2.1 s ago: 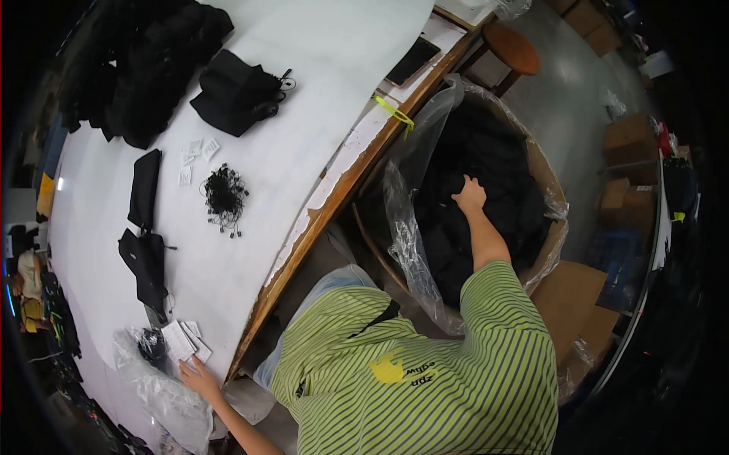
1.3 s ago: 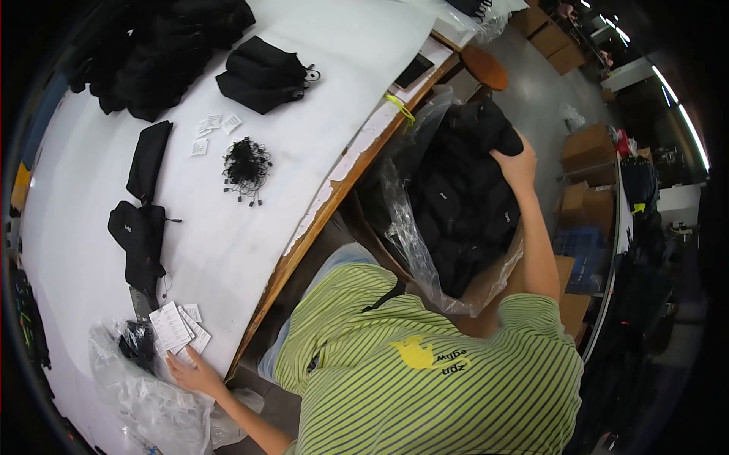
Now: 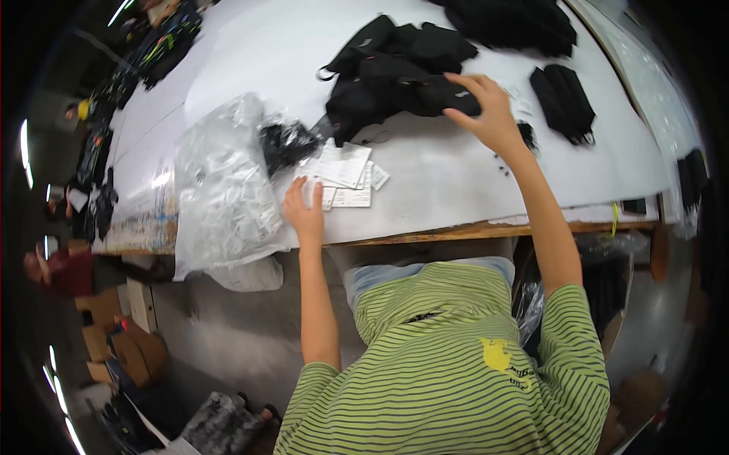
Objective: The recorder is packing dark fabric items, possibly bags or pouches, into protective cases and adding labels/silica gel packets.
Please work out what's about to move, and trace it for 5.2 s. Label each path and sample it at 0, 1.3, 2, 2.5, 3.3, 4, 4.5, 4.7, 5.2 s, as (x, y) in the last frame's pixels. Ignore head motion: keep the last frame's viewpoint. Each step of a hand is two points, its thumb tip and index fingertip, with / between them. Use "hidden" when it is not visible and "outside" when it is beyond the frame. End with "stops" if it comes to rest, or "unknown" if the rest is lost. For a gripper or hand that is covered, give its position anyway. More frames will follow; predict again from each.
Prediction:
black and white hang tag: (312, 193) (342, 213) (390, 214) (401, 210) (419, 236) (435, 238) (428, 201) (441, 191) (442, 204)
black tag string: hidden (526, 106) (453, 147) (425, 195) (438, 218) (436, 214) (436, 203) (436, 213) (438, 226)
left hand: (325, 188)/(305, 177) (361, 214)/(342, 201) (399, 213)/(390, 208) (409, 207)/(400, 202) (417, 222)/(424, 219) (426, 207)/(421, 212) (426, 192)/(422, 195) (425, 197)/(422, 198) (354, 150)/(333, 139)
right hand: (455, 113)/(457, 81) (543, 102)/(544, 103) (435, 165)/(438, 157) (428, 198)/(432, 196) (443, 219)/(447, 214) (443, 215)/(438, 216) (443, 209)/(445, 205) (442, 218)/(445, 211) (445, 228)/(450, 220)

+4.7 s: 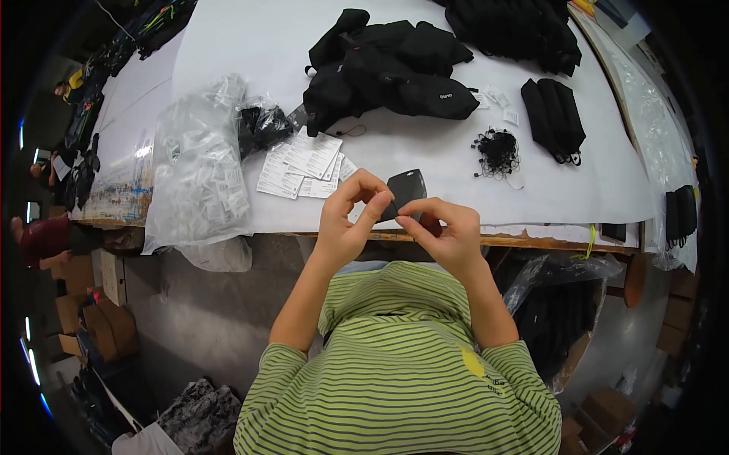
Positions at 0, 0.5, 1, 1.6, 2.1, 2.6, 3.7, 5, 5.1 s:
black zip pouch: (321, 115) (321, 115) (338, 116) (354, 173) (354, 179) (357, 183) (357, 188) (367, 172) (371, 164)
black zip pouch: (333, 91) (333, 91) (339, 91) (334, 152) (326, 121) stops
black and white hang tag: (404, 192) (405, 206) (414, 193) (406, 189) (399, 202) (399, 201) (398, 205) (405, 238) (407, 244)
black tag string: (396, 214) (397, 227) (411, 209) (375, 200) (382, 212) (392, 208) (394, 217) (379, 235) (380, 242)
left hand: (387, 197)/(385, 197) (329, 140)/(310, 128) (347, 150)/(343, 151) (365, 205)/(367, 201) (354, 206)/(352, 202) (373, 206)/(377, 222) (389, 221)/(388, 225) (365, 208)/(365, 200) (353, 189)/(351, 171)
right hand: (403, 220)/(407, 213) (405, 230)/(410, 222) (413, 214)/(419, 209) (380, 210)/(382, 202) (411, 206)/(417, 199) (415, 200)/(411, 196) (401, 213)/(402, 202) (370, 185)/(379, 184) (381, 181)/(391, 180)

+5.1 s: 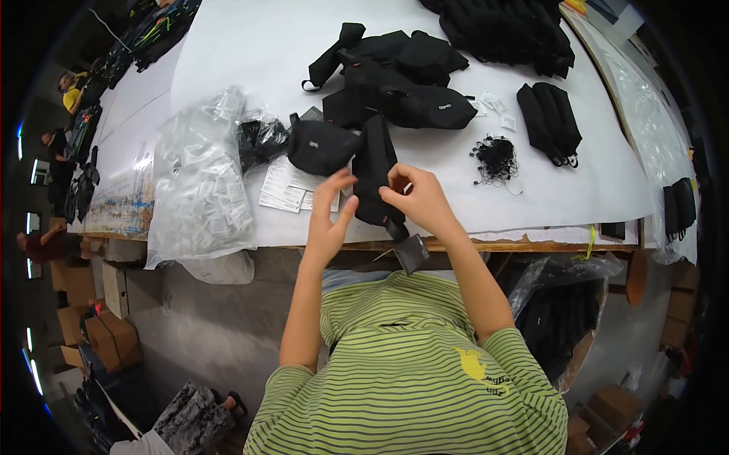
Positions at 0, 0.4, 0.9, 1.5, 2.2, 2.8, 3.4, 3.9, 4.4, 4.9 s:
black zip pouch: (375, 176) (424, 198) (408, 234) (414, 289) (405, 261) (420, 264) (370, 274) (409, 289) (408, 289) (404, 270)
black and white hang tag: (411, 254) hidden hidden hidden hidden hidden (512, 253) (491, 209) (485, 206) (487, 199)
black tag string: (385, 253) hidden hidden hidden hidden hidden hidden (491, 249) (477, 246) hidden
left hand: (357, 201)/(355, 184) (390, 208)/(402, 186) (383, 242)/(393, 232) (400, 308)/(408, 292) (414, 289)/(420, 280) (404, 281)/(400, 261) (366, 291)/(364, 279) (393, 310)/(386, 293) (393, 307)/(387, 292) (388, 293)/(380, 279)
right hand: (385, 193)/(395, 191) (438, 228)/(443, 222) (416, 258)/(425, 251) (430, 280)/(432, 266) (432, 244)/(434, 238) (474, 262)/(471, 234) (514, 248)/(510, 239) (499, 204)/(486, 209) (495, 199)/(482, 212) (488, 193)/(484, 205)

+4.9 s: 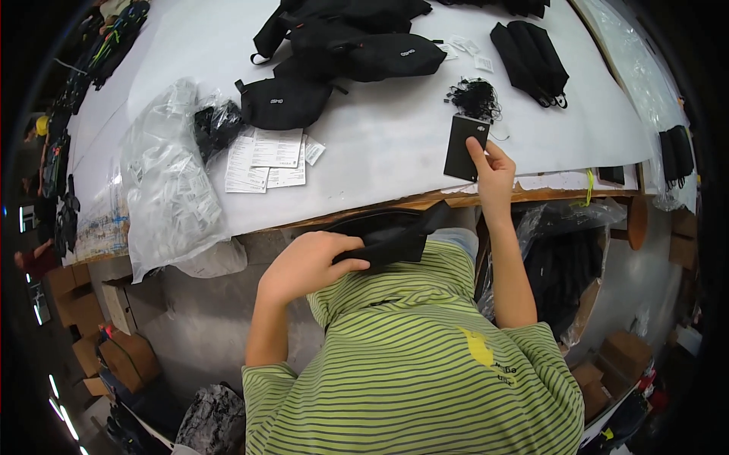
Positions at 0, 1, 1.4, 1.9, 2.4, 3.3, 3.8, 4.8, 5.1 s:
black zip pouch: (382, 239) (387, 236) (376, 206) (327, 175) (386, 211) (350, 164) (367, 201) (340, 145) (345, 158)
left hand: (368, 267)/(358, 251) (306, 154)/(299, 148) (353, 195)/(340, 174) (319, 174)/(313, 157) (390, 199)/(387, 179) (315, 165)/(330, 157) (325, 211)/(311, 178) (386, 212)/(375, 209) (339, 192)/(328, 193)
right hand: (467, 140)/(464, 155) (417, 260)/(429, 245) (415, 229)/(418, 213) (408, 196)/(410, 199) (414, 145)/(417, 131) (392, 221)/(370, 186) (429, 193)/(421, 166) (400, 160)/(392, 154) (401, 168)/(394, 161)

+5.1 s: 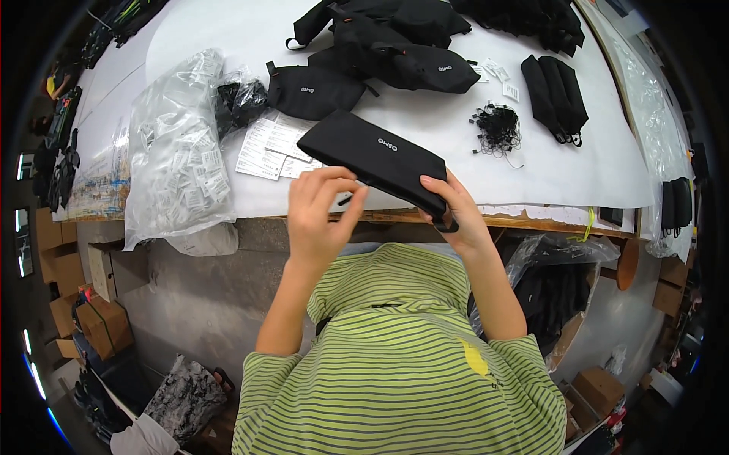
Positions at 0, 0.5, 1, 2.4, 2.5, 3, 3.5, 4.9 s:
black zip pouch: (374, 159) (361, 154) (351, 148) (469, 104) (479, 108) (600, 100) (574, 103) (585, 93)
handful of silica gel packets: hidden hidden hidden (148, 159) (142, 142) (397, 115) (413, 128) (413, 128)
left hand: (362, 191)/(353, 191) (403, 213)/(399, 210) (383, 205)/(378, 201) (149, 148)/(153, 155) (145, 131)/(151, 137) (402, 127)/(396, 118) (247, 147)/(237, 137) (138, 135)/(137, 144)
right hand: (424, 179)/(417, 170) (412, 171)/(411, 162) (408, 171)/(405, 160) (494, 154)/(492, 143) (499, 158)/(501, 142) (582, 135)/(595, 138) (576, 135)/(585, 120) (519, 176)/(524, 177)

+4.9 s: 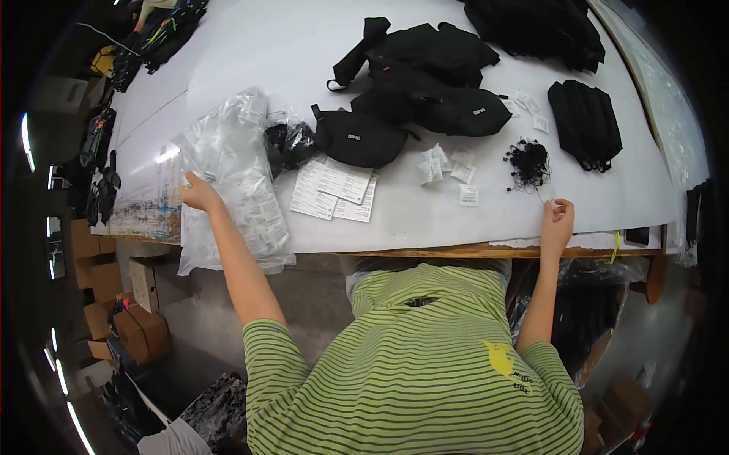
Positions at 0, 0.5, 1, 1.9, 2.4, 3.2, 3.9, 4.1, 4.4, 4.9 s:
handful of silica gel packets: (196, 174) (421, 154) (421, 179) stops
black tag string: (543, 196) (541, 196) (548, 185) (566, 135) (571, 144) (447, 200) (441, 217) (443, 221) (442, 219) (460, 220)
black and white hang tag: hidden hidden (329, 200) (329, 200) (311, 177) (421, 221) (428, 252) (442, 250) (449, 241) (472, 200)
left hand: (189, 167)/(188, 175) (437, 172)/(426, 161) (445, 196)/(440, 165) (342, 194)/(337, 174) (336, 186)/(314, 178) (428, 214)/(422, 206) (431, 221)/(431, 222) (439, 222)/(437, 222) (437, 166)/(433, 159) (455, 156)/(447, 144)
right hand: (549, 205)/(555, 205) (546, 203)/(551, 206) (558, 185)/(557, 186) (588, 128)/(584, 126) (576, 138)/(571, 140) (445, 207)/(451, 204) (442, 222)/(446, 218) (449, 221)/(451, 221) (458, 218)/(455, 218) (480, 206)/(477, 206)

